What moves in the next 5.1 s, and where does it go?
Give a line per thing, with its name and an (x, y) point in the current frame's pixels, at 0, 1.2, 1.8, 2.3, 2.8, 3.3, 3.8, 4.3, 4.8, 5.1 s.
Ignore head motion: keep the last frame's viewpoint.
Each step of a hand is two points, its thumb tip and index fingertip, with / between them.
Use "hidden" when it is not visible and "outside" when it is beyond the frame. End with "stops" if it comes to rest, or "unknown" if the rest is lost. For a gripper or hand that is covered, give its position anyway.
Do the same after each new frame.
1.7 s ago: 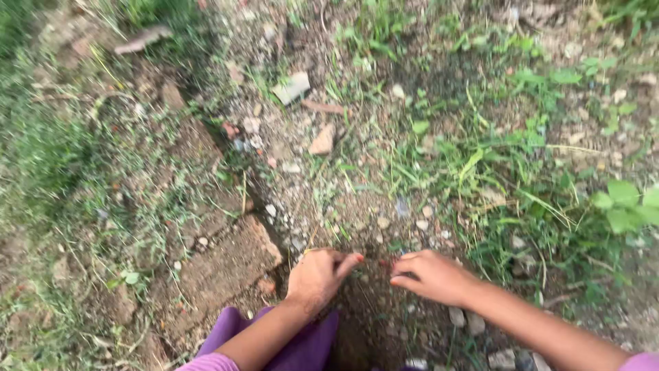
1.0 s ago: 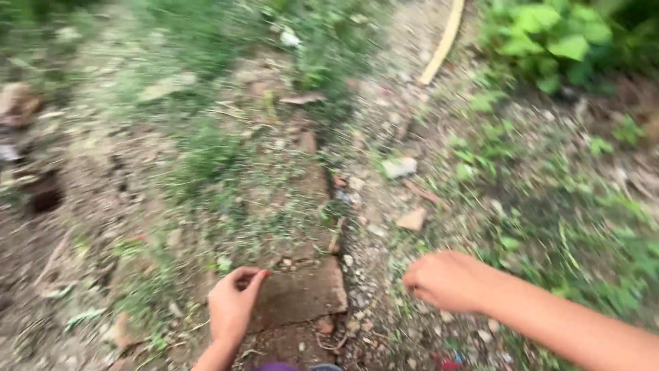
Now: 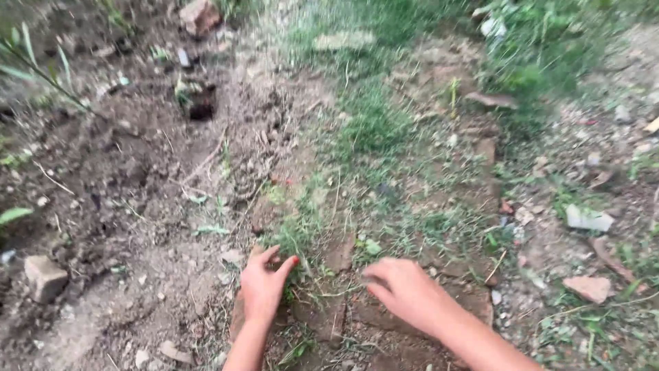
left hand: (294, 259)/(276, 247) (302, 307)/(283, 288) (287, 367)/(284, 362) (302, 297)/(303, 293) (307, 294)/(305, 287) (309, 281)/(312, 274) (338, 269)/(337, 264) (358, 269)/(362, 259) (368, 255)/(366, 243) (389, 254)/(373, 241)
right hand: (369, 292)/(365, 281) (415, 279)/(413, 279) (310, 347)/(302, 327) (335, 320)/(335, 319) (360, 316)/(356, 308) (396, 286)/(400, 264) (442, 270)/(443, 267) (461, 270)/(465, 260) (461, 254)/(459, 253) (456, 248)/(465, 237)

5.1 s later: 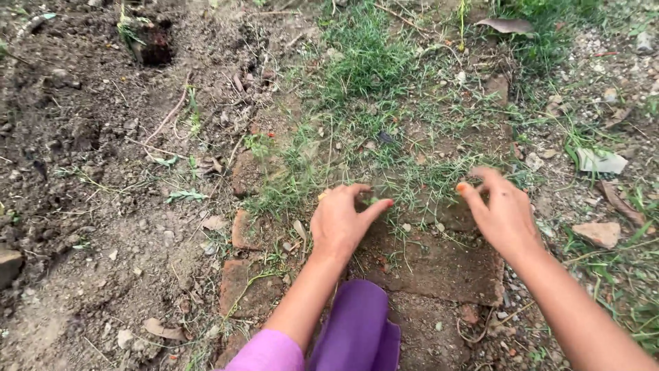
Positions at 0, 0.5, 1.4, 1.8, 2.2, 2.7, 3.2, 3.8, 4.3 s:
left hand: (387, 205)/(367, 192) (369, 187)/(360, 188) (343, 166)/(338, 164) (399, 165)/(394, 164) (412, 161)/(409, 162) (368, 196)/(361, 201) (398, 233)/(397, 226) (405, 212)/(398, 208) (404, 209)/(397, 207)
right hand: (460, 191)/(470, 178) (492, 188)/(494, 188) (464, 199)/(478, 208) (513, 195)/(521, 186) (439, 167)/(448, 147) (433, 171)/(442, 163) (494, 190)/(503, 185) (448, 176)/(465, 179) (472, 184)/(509, 177)

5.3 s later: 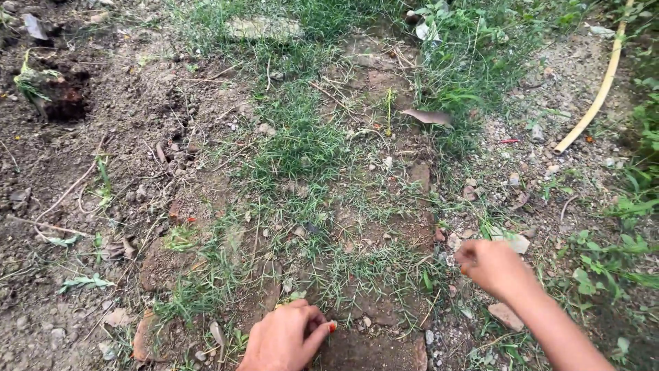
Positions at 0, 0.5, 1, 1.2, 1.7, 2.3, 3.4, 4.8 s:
left hand: (331, 327)/(316, 328) (331, 330)/(316, 330) (341, 336)/(323, 334) (341, 338)/(323, 336) (335, 334)/(322, 331) (326, 315)/(323, 308) (328, 313)/(324, 311) (325, 304)/(323, 297)
right hand: (461, 268)/(461, 259) (419, 278)/(424, 278) (415, 273)/(439, 270) (419, 271)/(428, 266) (424, 276)/(439, 279) (393, 304)/(416, 291) (402, 283)/(397, 276) (404, 276)/(399, 278)

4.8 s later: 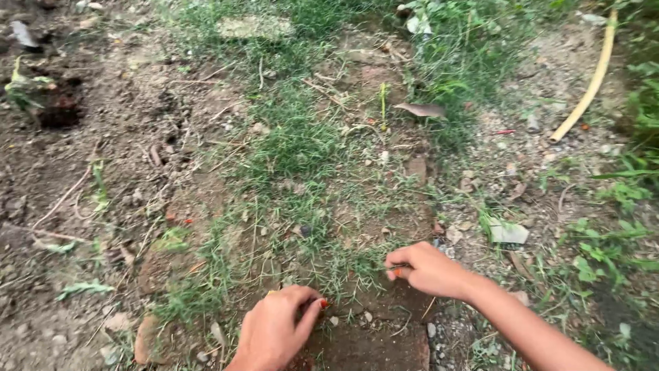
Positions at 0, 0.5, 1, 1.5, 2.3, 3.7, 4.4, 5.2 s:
left hand: (318, 304)/(317, 298) (312, 298)/(311, 294) (313, 276)/(311, 272) (311, 266)/(312, 255) (321, 238)/(320, 238) (331, 286)/(323, 288) (347, 317)/(344, 323) (342, 318)/(314, 318)
right hand: (397, 274)/(392, 276) (412, 275)/(408, 275) (422, 254)/(417, 262) (374, 240)/(369, 245) (442, 266)/(452, 248) (395, 242)/(411, 266) (372, 269)/(379, 273) (362, 313)/(401, 301)

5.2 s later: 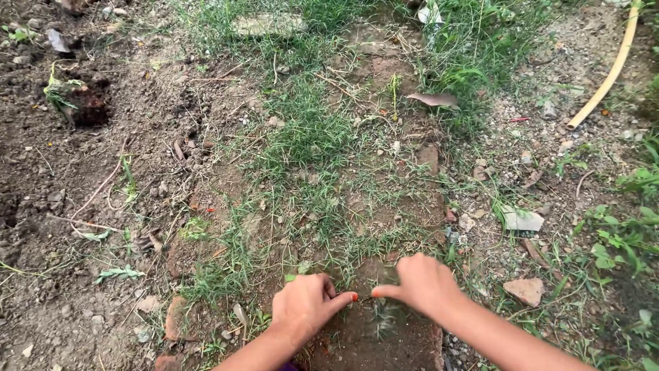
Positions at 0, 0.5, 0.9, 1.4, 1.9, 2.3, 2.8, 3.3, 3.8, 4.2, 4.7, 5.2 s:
small broad-leaved green weed: (300, 270) (300, 270) (300, 270) (300, 270) (300, 270) (300, 270) (300, 270) (300, 270) (300, 270) (311, 279) (306, 252) (260, 206)
left hand: (354, 300)/(327, 301) (347, 287)/(332, 285) (353, 272)/(353, 264) (353, 258)/(349, 258) (352, 260)/(351, 262) (364, 289)/(349, 292) (358, 271)/(338, 271) (361, 267)/(355, 278) (354, 326)/(342, 301) (302, 286)/(299, 276) (302, 270)/(306, 271) (246, 261)/(227, 259)
right hand: (374, 297)/(412, 286) (422, 366)/(431, 336) (369, 269)/(356, 245) (365, 248)/(365, 242) (363, 267)/(369, 260) (370, 298)/(392, 299) (365, 284)/(388, 282) (362, 239)/(357, 259) (346, 283)/(348, 280) (336, 296)/(347, 290) (338, 287)/(346, 286) (340, 284)/(348, 283)

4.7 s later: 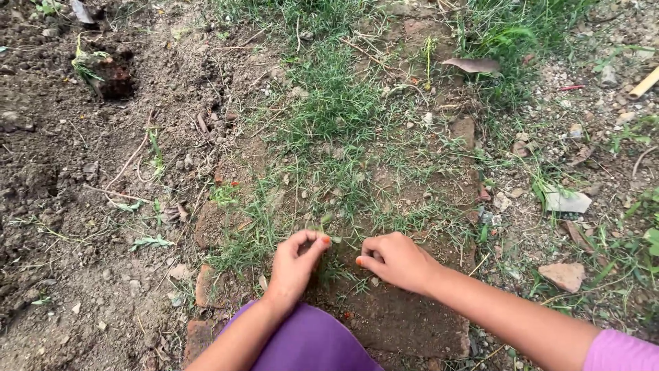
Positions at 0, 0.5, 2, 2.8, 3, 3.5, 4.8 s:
small broad-leaved green weed: (326, 225) (281, 177) stops
left hand: (323, 242)/(327, 244) (267, 231)/(249, 229) (318, 253)/(324, 250) (332, 275)/(332, 262) (327, 266)/(331, 258) (331, 256)/(330, 252) (278, 219)/(276, 215)
right hand: (360, 261)/(368, 261) (362, 258)/(370, 258) (362, 260)/(353, 259) (346, 250)/(353, 251) (352, 249)/(361, 253) (358, 250)/(365, 258) (378, 267)/(374, 266)

